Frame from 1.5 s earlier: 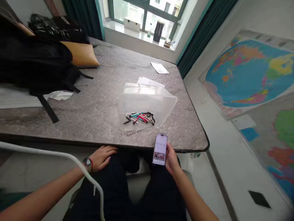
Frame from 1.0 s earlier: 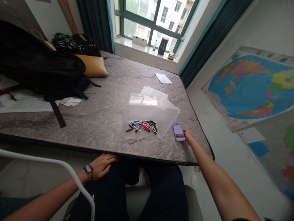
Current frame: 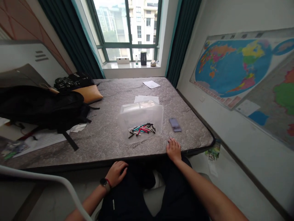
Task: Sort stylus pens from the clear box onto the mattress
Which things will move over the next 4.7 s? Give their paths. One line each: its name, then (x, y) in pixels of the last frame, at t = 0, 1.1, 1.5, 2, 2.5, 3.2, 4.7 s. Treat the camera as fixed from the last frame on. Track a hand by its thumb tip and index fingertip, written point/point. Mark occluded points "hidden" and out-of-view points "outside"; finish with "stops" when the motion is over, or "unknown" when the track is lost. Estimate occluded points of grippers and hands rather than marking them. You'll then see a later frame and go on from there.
left hand: (126, 169)/(129, 166) (124, 139)/(120, 133) (130, 156)/(132, 152) (130, 146)/(131, 147) (131, 146)/(131, 148) (130, 138)/(135, 133) (130, 142)/(132, 141)
right hand: (169, 146)/(168, 141) (169, 138)/(170, 139) (169, 138)/(170, 139) (141, 144)/(142, 147) (134, 140)/(136, 143) (146, 141)/(147, 143) (146, 141)/(147, 143)

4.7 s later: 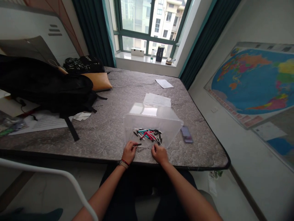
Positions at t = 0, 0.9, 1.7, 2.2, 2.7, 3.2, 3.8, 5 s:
right hand: (154, 147)/(154, 149) (152, 142)/(151, 145) (147, 147)/(149, 146) (149, 147)/(150, 149) (151, 146)/(151, 150) (142, 135)/(141, 133) (137, 129)/(137, 128) (139, 127)/(137, 126)

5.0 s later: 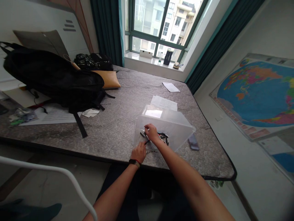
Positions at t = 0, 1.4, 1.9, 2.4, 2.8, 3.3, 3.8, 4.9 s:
thin white stylus: (147, 134) (149, 149) (149, 149) hidden hidden hidden hidden hidden
left hand: (145, 146)/(146, 142) (144, 147)/(144, 141) (144, 150)/(147, 145) (146, 150)/(148, 146) (147, 150)/(148, 147) stops
right hand: (147, 129)/(145, 128) (155, 149)/(154, 148) (156, 143)/(154, 144) (165, 139)/(164, 137) (168, 148)/(167, 143) (170, 146)/(169, 146) (165, 141)/(165, 141) (160, 136)/(159, 137)

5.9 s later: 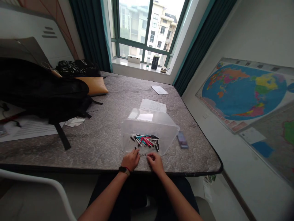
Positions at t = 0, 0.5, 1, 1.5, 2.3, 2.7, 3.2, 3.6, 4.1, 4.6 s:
thin white stylus: (143, 155) (142, 153) (142, 154) (141, 154) (136, 154) (138, 157) (140, 160) (138, 162) hidden hidden
left hand: (139, 154)/(139, 150) (137, 153)/(138, 148) (136, 154)/(138, 149) (137, 154)/(138, 149) (134, 154)/(133, 148) (135, 154)/(137, 149) (135, 155)/(137, 151) (136, 155)/(136, 149) stops
right hand: (148, 156)/(148, 156) (151, 156)/(151, 157) (154, 154)/(155, 153) (152, 137)/(151, 137) (144, 147)/(144, 147) (138, 154)/(137, 154) (147, 150)/(144, 147) (138, 153)/(137, 141) (136, 156)/(135, 140) (134, 158)/(130, 141)

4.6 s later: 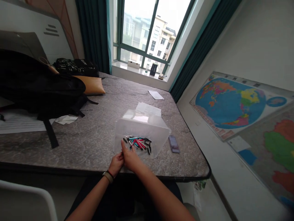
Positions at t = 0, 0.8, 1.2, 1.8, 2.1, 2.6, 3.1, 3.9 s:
thin white stylus: hidden (130, 162) (137, 158) (129, 156) (129, 157) (129, 156) (130, 159) (130, 159)
right hand: (124, 159)/(122, 141) (133, 166)/(128, 159) (136, 159)/(132, 156) (129, 157)/(125, 157) (129, 158)/(125, 158) stops

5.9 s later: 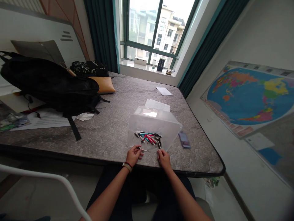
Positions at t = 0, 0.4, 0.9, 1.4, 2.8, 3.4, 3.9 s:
black stylus pen: (138, 149) (140, 147) (140, 148) (141, 149) (153, 156) (159, 166) (159, 169)
thin white stylus: (144, 150) (144, 150) (144, 151) (145, 152) (141, 151) (141, 167) (141, 166)
left hand: (142, 150)/(141, 147) (146, 151)/(143, 147) (145, 150)/(143, 147) (143, 151)/(144, 149) (150, 154)/(155, 153) (152, 162)/(162, 164) (150, 162)/(161, 167)
right hand: (159, 150)/(157, 153) (158, 150)/(157, 154) (156, 140)/(155, 142) (149, 140)/(147, 140) (162, 160)/(162, 156) (173, 172)/(171, 167) (170, 172)/(169, 167)

